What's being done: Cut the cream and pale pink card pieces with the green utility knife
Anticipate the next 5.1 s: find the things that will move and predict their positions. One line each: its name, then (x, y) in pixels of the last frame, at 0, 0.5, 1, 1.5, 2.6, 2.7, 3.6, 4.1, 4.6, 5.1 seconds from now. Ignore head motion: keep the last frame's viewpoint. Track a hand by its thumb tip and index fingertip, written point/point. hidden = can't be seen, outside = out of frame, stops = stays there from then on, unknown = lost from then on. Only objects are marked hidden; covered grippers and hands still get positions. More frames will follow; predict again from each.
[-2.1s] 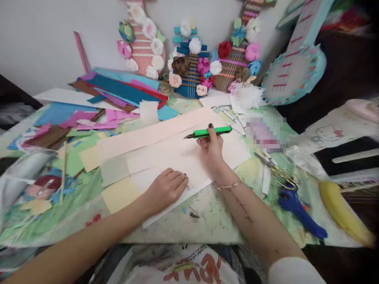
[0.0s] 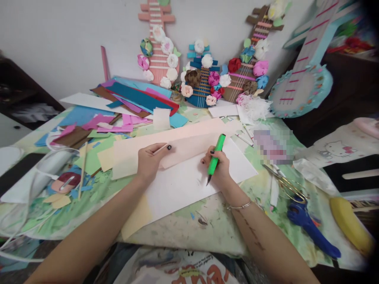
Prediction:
green utility knife: (216, 156) (208, 154) (199, 152) (200, 153) (203, 153) (203, 153) (211, 189) (195, 194) (187, 204) (264, 178)
large notched cream sheet: (184, 150) (181, 149) (178, 147) (177, 148) (177, 147) (177, 147) (177, 150) (180, 151) (179, 154) (178, 169)
left hand: (172, 146)/(171, 145) (168, 149)/(168, 148) (166, 149)/(167, 148) (165, 149)/(166, 147) (163, 145)/(163, 142) (163, 145)/(163, 142) (169, 148)/(169, 146) (168, 147)/(168, 144) (172, 150)/(173, 148) (178, 201)/(189, 202)
right hand: (211, 153)/(212, 155) (203, 148)/(205, 150) (195, 146)/(195, 149) (197, 146)/(195, 150) (201, 145)/(197, 150) (202, 144)/(198, 149) (209, 178)/(210, 183) (195, 209)/(186, 202) (191, 210)/(187, 197) (257, 167)/(239, 182)

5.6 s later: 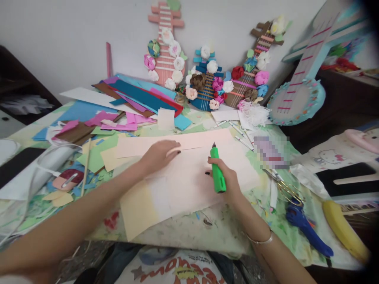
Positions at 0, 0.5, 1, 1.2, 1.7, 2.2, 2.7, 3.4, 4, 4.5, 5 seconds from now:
green utility knife: (217, 169) (213, 174) (215, 173) (221, 178) (218, 184) (220, 184) (221, 194) (221, 190) (218, 190) (219, 189) (221, 185)
long pale pink card strip: (176, 142) (179, 135) (175, 133) stops
left hand: (179, 153)/(182, 148) (182, 134)/(181, 130) (185, 130)/(184, 125) (196, 172)/(196, 171) (199, 195)/(206, 185) (197, 195)/(206, 185) (197, 196)/(207, 186) (198, 198)/(209, 180) (196, 195)/(207, 181) (194, 195)/(204, 182) (194, 196)/(203, 176)
right hand: (210, 174)/(207, 164) (213, 182)/(204, 168) (214, 181)/(206, 168) (221, 186)/(210, 174) (216, 185)/(209, 183) (217, 186)/(210, 185) (216, 195)/(211, 193) (215, 195)/(211, 191) (214, 193)/(209, 191) (215, 191)/(210, 190) (214, 191)/(211, 186)

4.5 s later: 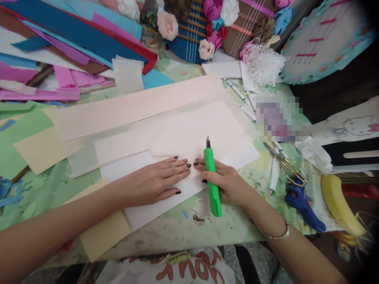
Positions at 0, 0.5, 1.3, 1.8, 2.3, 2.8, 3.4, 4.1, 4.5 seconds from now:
green utility knife: (212, 180) (215, 177) (209, 173) (211, 175) (202, 159) (204, 158) (199, 151) (200, 152) (195, 148)
left hand: (179, 191)/(193, 173) (179, 192)/(191, 167) (175, 195)/(188, 171) (174, 193)/(187, 172) (176, 187)/(183, 158) (172, 187)/(183, 157) (172, 185)/(180, 152) (170, 185)/(179, 151) (169, 182)/(177, 148)
right hand: (207, 183)/(200, 182) (206, 183)/(202, 180) (202, 182)/(198, 175) (207, 181)/(199, 175) (201, 167)/(192, 162) (204, 166)/(192, 161) (199, 158)/(188, 154) (200, 159)/(189, 156) (194, 155)/(184, 150)

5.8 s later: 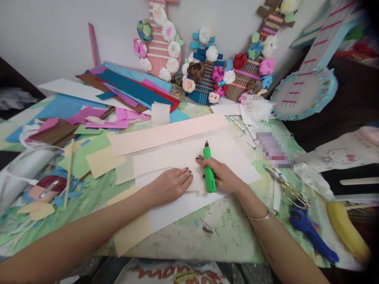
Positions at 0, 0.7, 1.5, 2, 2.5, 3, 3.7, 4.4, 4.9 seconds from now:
green utility knife: (209, 168) (211, 171) (215, 166) (239, 153) (244, 148) (246, 150) (242, 149) (239, 151) (222, 151)
large notched cream sheet: (187, 159) (189, 153) stops
left hand: (188, 183)/(192, 182) (174, 143)/(166, 149) (173, 143)/(168, 147) (173, 142)/(168, 146) (171, 143)/(168, 146) (174, 167)/(170, 154) (174, 161)/(183, 160) (177, 155)/(188, 154) (177, 153)/(186, 153)
right hand: (210, 176)/(201, 170) (213, 178)/(203, 174) (215, 176)/(207, 163) (237, 152)/(243, 137) (247, 148)/(247, 142) (242, 149)/(244, 142) (241, 150)/(242, 147) (237, 150)/(236, 147) (229, 154)/(221, 150)

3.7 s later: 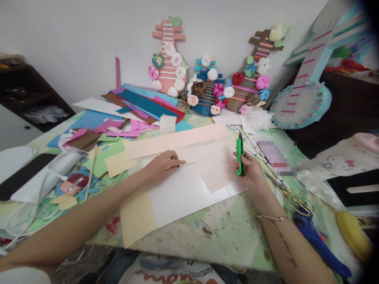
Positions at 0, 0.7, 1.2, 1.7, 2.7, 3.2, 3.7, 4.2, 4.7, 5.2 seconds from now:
green utility knife: (240, 154) (236, 156) (222, 157) (215, 157) (210, 159) (211, 161) (213, 161) (208, 161) stops
right hand: (238, 155)/(239, 152) (234, 154)/(234, 152) (228, 160)/(221, 156) (223, 158)/(214, 155) (217, 160)/(207, 156) (218, 161)/(209, 158) (219, 162)/(211, 158) (216, 162)/(205, 159) stops

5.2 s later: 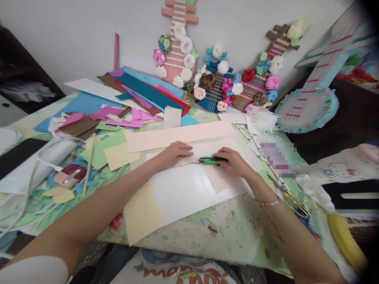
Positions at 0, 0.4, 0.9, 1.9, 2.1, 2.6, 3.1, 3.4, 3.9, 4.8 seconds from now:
green utility knife: (213, 160) (214, 162) (209, 160) (209, 163) (205, 163) (213, 165) (244, 161) (247, 164) (249, 165) (254, 164)
left hand: (187, 154)/(195, 155) (188, 154)/(195, 155) (188, 153)/(196, 154) (188, 153)/(196, 154) (187, 153)/(195, 154) (184, 150)/(192, 149) (179, 140)/(178, 136) (178, 127)/(176, 124) (176, 109)/(174, 106) (173, 104)/(170, 101)
right hand: (220, 162)/(211, 157) (220, 163)/(212, 159) (216, 162)/(207, 158) (215, 165)/(207, 160) (212, 164)/(203, 159) (220, 167)/(212, 162) (244, 163)/(242, 156) (247, 164)/(244, 157) (248, 164)/(242, 157) (254, 162)/(249, 156)

